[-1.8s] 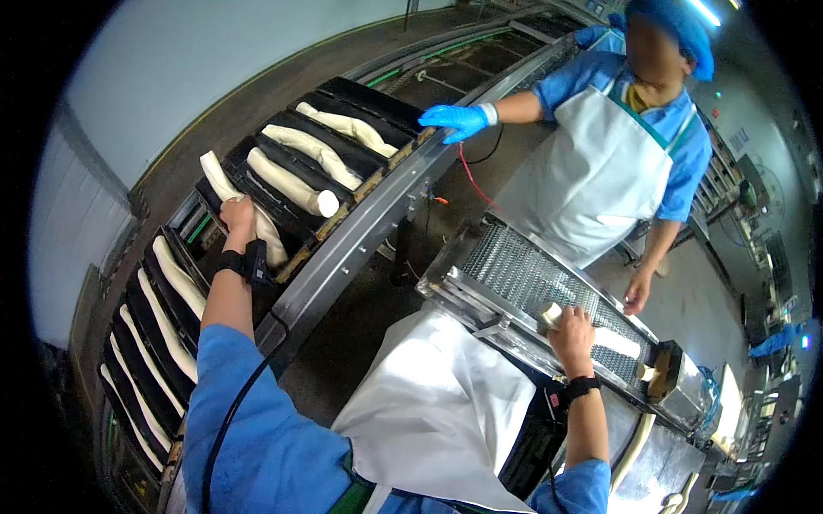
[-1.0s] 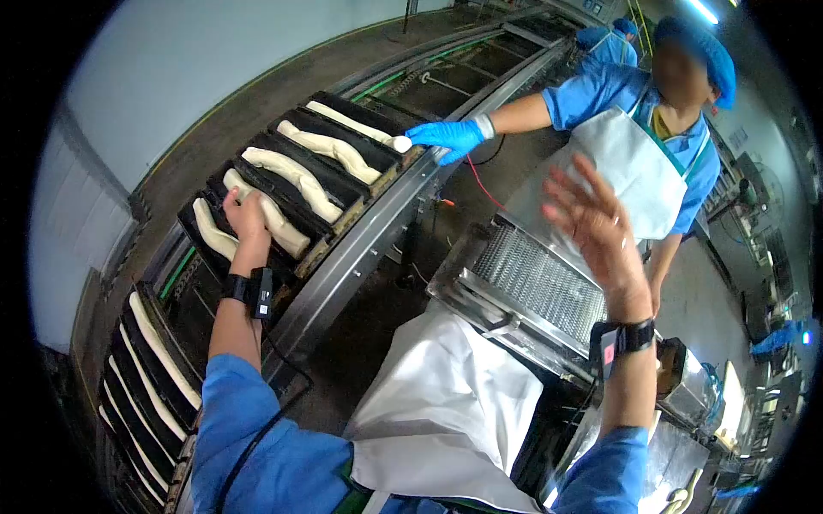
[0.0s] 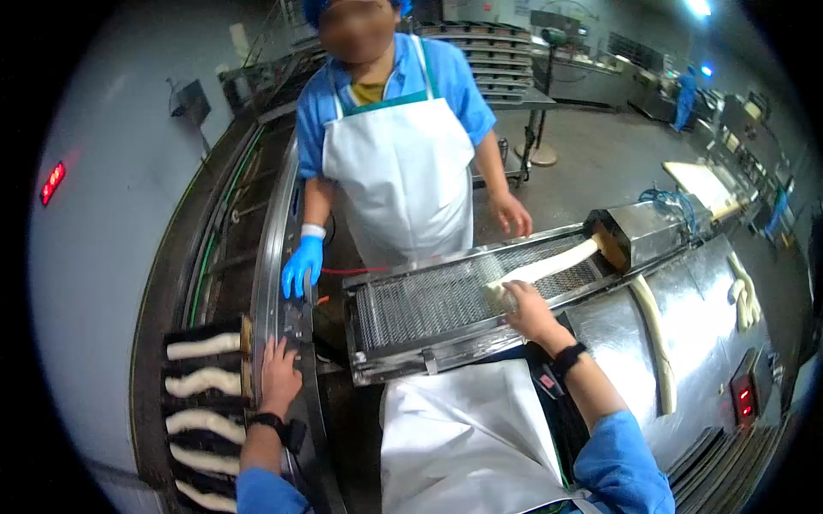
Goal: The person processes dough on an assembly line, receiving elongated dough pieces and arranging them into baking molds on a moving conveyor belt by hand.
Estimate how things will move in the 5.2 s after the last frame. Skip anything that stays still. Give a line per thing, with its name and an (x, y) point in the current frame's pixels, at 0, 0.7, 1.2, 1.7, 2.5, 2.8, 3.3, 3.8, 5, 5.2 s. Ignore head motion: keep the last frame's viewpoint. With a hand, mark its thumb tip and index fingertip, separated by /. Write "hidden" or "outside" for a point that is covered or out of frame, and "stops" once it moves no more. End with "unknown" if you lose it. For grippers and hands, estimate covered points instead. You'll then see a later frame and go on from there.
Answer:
long dough log: (545, 267) (571, 299) (649, 331) stops
long dough log: hidden (610, 260) (610, 260) (610, 260) (610, 260) (524, 268) (523, 271) (636, 339) (620, 327) (620, 327)
right hand: (505, 310)/(505, 286) (605, 324)/(616, 310) (614, 359)/(619, 349) (583, 318)/(608, 304) (523, 298)/(520, 273) (503, 302)/(495, 279) (511, 314)/(509, 292) (649, 386)/(672, 380) (631, 333)/(657, 332) (629, 344)/(660, 329)

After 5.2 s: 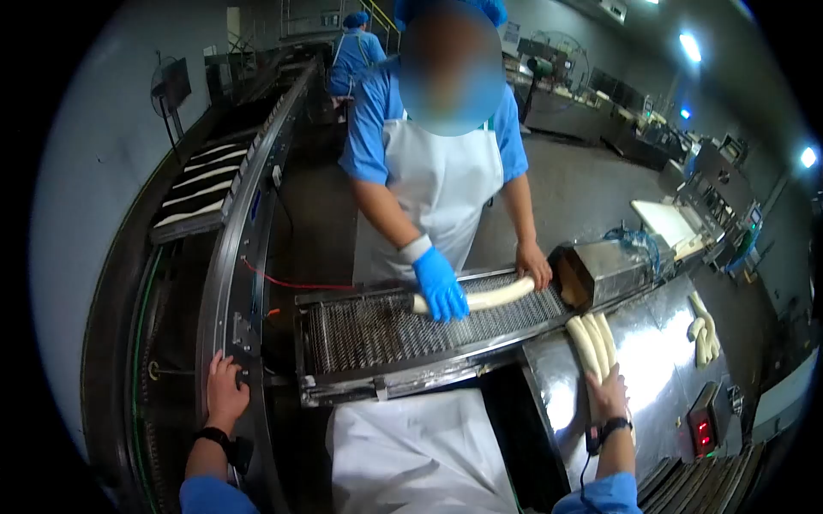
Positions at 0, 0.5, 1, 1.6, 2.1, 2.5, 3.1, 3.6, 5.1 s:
long dough log: (601, 357) (601, 357) (601, 357) (601, 357) (601, 357) (601, 357) (601, 357) (598, 366) (143, 312)
long dough log: (586, 357) (586, 357) (586, 357) (586, 357) (586, 357) (586, 357) (586, 357) (582, 373) (126, 337)
left hand: (239, 385)/(237, 371) (237, 384)/(235, 370) (237, 383)/(236, 370) (236, 380)/(234, 367) (231, 376)/(230, 363) (234, 381)/(233, 369) (244, 385)/(244, 372) (238, 387)/(236, 373) (238, 359)/(237, 348)
right hand: (588, 378)/(618, 364) (590, 432)/(620, 398) (597, 421)/(621, 401) (594, 432)/(630, 417) (591, 402)/(627, 382) (588, 424)/(620, 396) (591, 423)/(620, 397) (585, 421)/(606, 400) (304, 255)/(285, 238)

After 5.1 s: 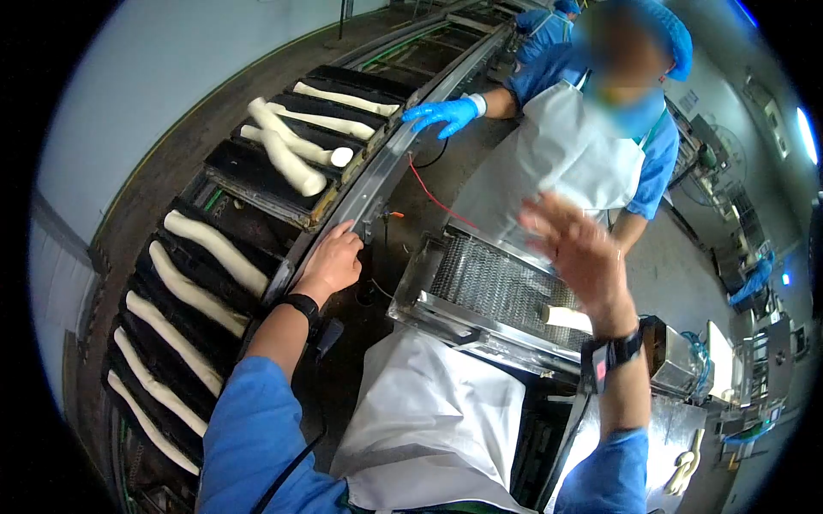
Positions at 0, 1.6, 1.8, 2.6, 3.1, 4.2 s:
long dough log: (567, 319) (271, 205) (163, 418) (163, 418) (163, 418) hidden
long dough log: hidden (621, 322) (621, 322) (616, 339) (626, 421) (668, 439)
left hand: (353, 258)/(357, 248) (237, 208)/(210, 214) (222, 245)/(214, 221) (358, 198)/(326, 168) (422, 184)/(406, 153) (346, 273)/(352, 250)
right hand: (581, 229)/(543, 194) (599, 358)/(591, 351) (584, 347)/(578, 343) (568, 336)/(578, 324) (615, 469)/(621, 472) (552, 339)/(556, 323)

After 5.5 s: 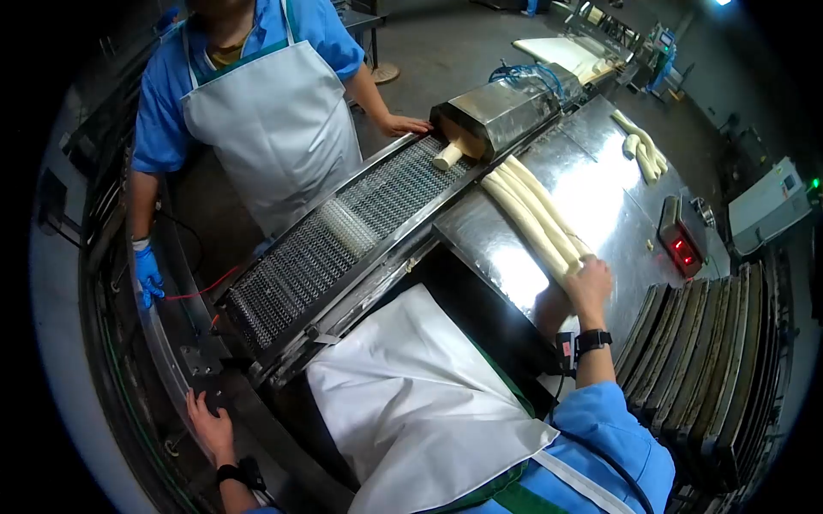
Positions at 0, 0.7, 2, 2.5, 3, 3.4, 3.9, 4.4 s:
long dough log: (530, 230) (531, 212) (559, 209) stops
long dough log: (449, 155) (449, 155) (507, 208) (542, 237) (549, 217) stops
right hand: (569, 271)/(581, 252) (551, 230)/(561, 222) (561, 254)/(565, 250) (506, 241)/(492, 217) (517, 223)/(523, 200) (488, 227)/(494, 197) (553, 220)/(586, 196) (556, 228)/(575, 193)

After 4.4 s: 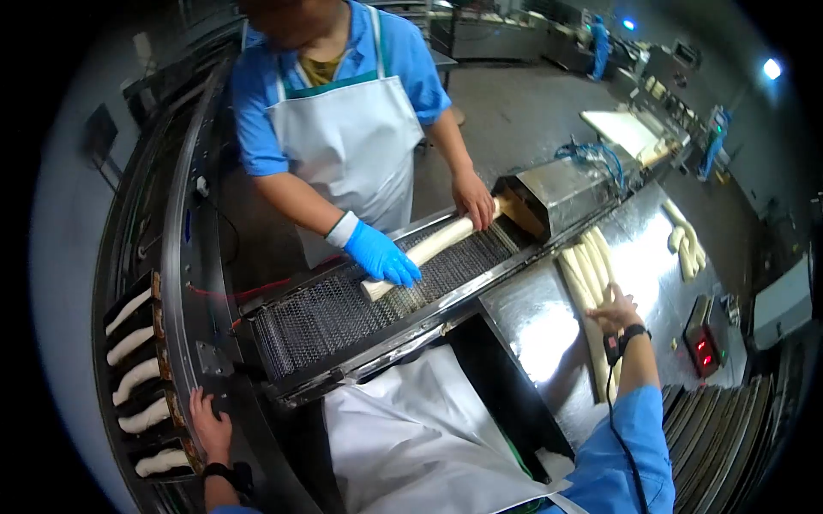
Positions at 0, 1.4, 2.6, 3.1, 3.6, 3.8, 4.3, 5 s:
long dough log: hidden (487, 237) (448, 254) (526, 284) (562, 311) (560, 307) (566, 295) (568, 316)
right hand: (588, 318)/(614, 285) (581, 329)/(594, 301) (402, 289)/(397, 281) (571, 317)/(581, 306) (600, 377)/(607, 369) (573, 350)/(597, 328) (563, 307)/(585, 278) (569, 321)/(588, 290)

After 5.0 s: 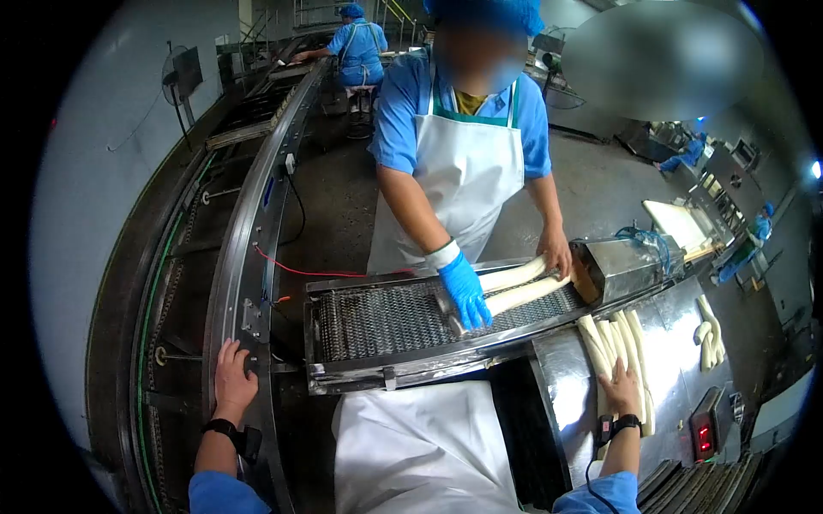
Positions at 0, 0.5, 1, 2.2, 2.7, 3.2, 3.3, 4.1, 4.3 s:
long dough log: (599, 368) (599, 368) (599, 368) (599, 368) (599, 368) (599, 368) (599, 368) (590, 367) (553, 396)
long dough log: hidden (543, 299) (543, 299) (543, 299) (521, 326) (500, 341) (490, 359) (147, 424) (153, 423)
left hand: (248, 375)/(245, 357) (247, 375)/(245, 357) (250, 374)/(246, 355) (255, 373)/(247, 351) (457, 318)/(445, 295) (479, 341)/(468, 333) (474, 343)/(465, 340) (156, 395)/(152, 414) (152, 393)/(147, 414)
right hand: (598, 381)/(620, 358) (594, 439)/(630, 413) (614, 430)/(628, 426) (608, 433)/(615, 431) (602, 428)/(619, 414) (593, 423)/(614, 409) (591, 424)/(613, 409) (577, 405)/(586, 390) (554, 384)/(545, 373)

